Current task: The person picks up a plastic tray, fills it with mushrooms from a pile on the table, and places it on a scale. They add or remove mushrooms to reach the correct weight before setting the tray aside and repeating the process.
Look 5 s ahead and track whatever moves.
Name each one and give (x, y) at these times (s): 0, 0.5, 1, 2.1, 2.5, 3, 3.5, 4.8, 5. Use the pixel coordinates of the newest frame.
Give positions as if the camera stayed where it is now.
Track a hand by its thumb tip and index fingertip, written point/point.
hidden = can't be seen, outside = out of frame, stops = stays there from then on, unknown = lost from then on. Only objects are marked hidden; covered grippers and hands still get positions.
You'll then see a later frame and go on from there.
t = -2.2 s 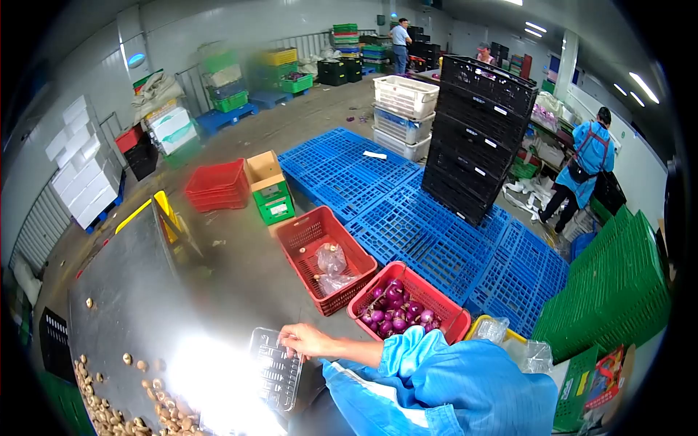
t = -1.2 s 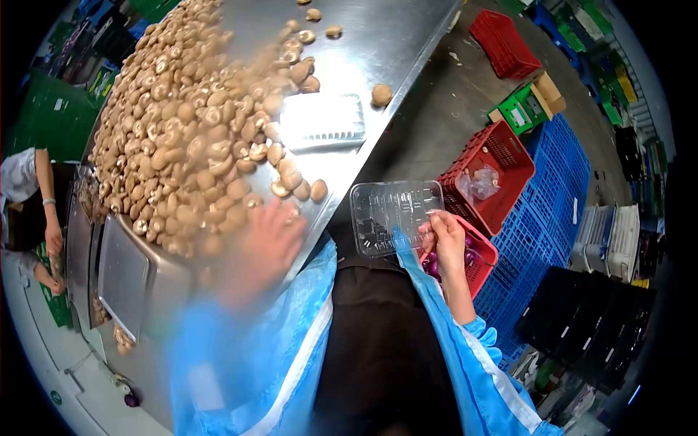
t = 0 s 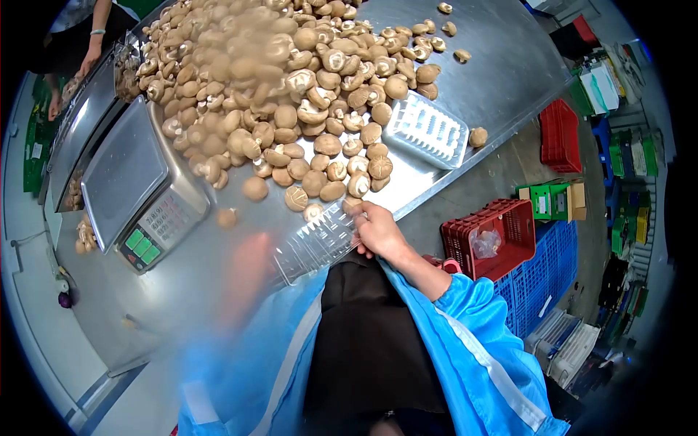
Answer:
clear plastic tray: (316, 242) (296, 257) (315, 235) (288, 173) (249, 192) (150, 178) (143, 173) stops
bunch of brown mushrooms: (333, 174) (333, 174) (333, 174) (292, 169) (253, 189) (151, 174) (144, 171) stops
brown mushroom with white stem: hidden hidden hidden (248, 161) (205, 183) (118, 186) (114, 184) (102, 185) (107, 184)
left hand: (264, 239)/(270, 243) (262, 280)/(269, 280) (274, 260)/(278, 257) (257, 186)/(257, 180) (213, 215)/(212, 199) (127, 214)/(128, 203) (109, 222)/(107, 215) (101, 190)/(95, 181) (105, 191)/(99, 183)
right hand: (358, 217)/(351, 217) (328, 247)/(322, 246) (351, 228)/(342, 219) (333, 170)/(331, 151) (297, 200)/(296, 176) (173, 169)/(169, 149) (183, 181)/(174, 165) (246, 256)/(235, 249) (246, 257)/(236, 250)

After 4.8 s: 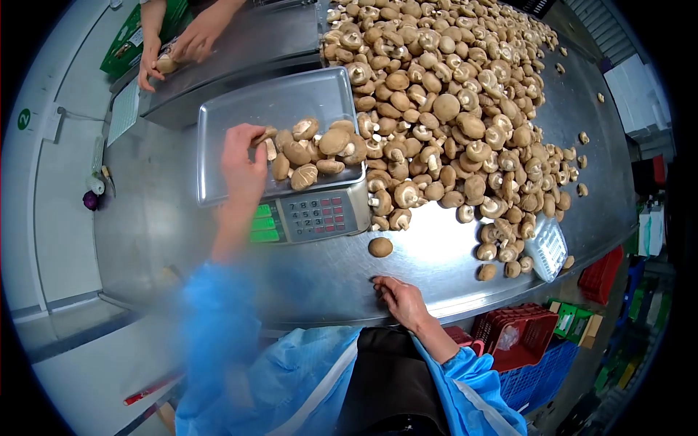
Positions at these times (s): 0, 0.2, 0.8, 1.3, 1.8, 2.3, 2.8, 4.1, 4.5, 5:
brown mushroom with white stem: (264, 137) (263, 137) (264, 140) (276, 143) (290, 149) hidden hidden hidden hidden hidden
left hand: (259, 142)/(258, 128) (256, 143)/(253, 129) (256, 157)/(246, 130) (311, 171)/(269, 129) (291, 187)/(265, 156) (454, 350)/(455, 318) (467, 337)/(471, 325) (470, 345)/(465, 331) (473, 342)/(475, 332) (528, 308)/(538, 290)
right hand: (387, 291)/(378, 280) (387, 292)/(378, 281) (389, 293)/(380, 282) (392, 292)/(385, 282) (425, 303)/(425, 294) (423, 303)/(429, 299) (415, 324)/(419, 322) (428, 303)/(427, 302) (430, 306)/(428, 305) (467, 298)/(463, 299)

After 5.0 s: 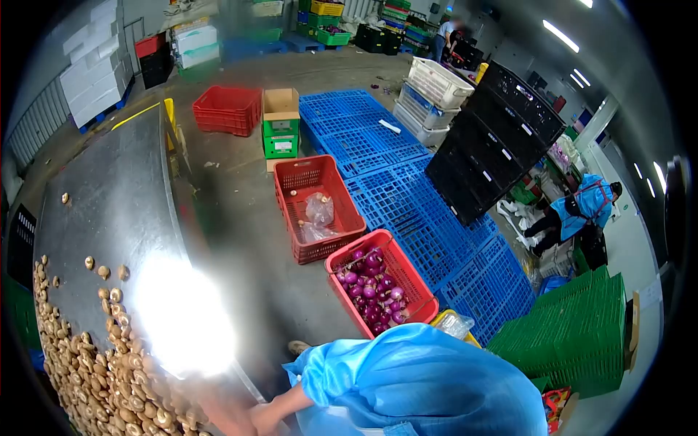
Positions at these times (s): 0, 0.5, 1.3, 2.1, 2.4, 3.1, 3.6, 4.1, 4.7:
left hand: (229, 400)/(210, 389) (221, 389)/(206, 376) (222, 380)/(212, 368) (222, 418)/(207, 404) (217, 432)/(202, 417) (222, 417)/(205, 403) (220, 420)/(200, 410) (254, 432)/(240, 428) (240, 429)/(229, 427)
right hand: (261, 434)/(265, 430) (236, 402)/(243, 403) (260, 385)/(268, 387) (295, 401)/(300, 402) (297, 404)/(303, 406) (300, 402)/(304, 403) (296, 388)/(296, 390) (200, 344)/(183, 334) (199, 346)/(158, 328)

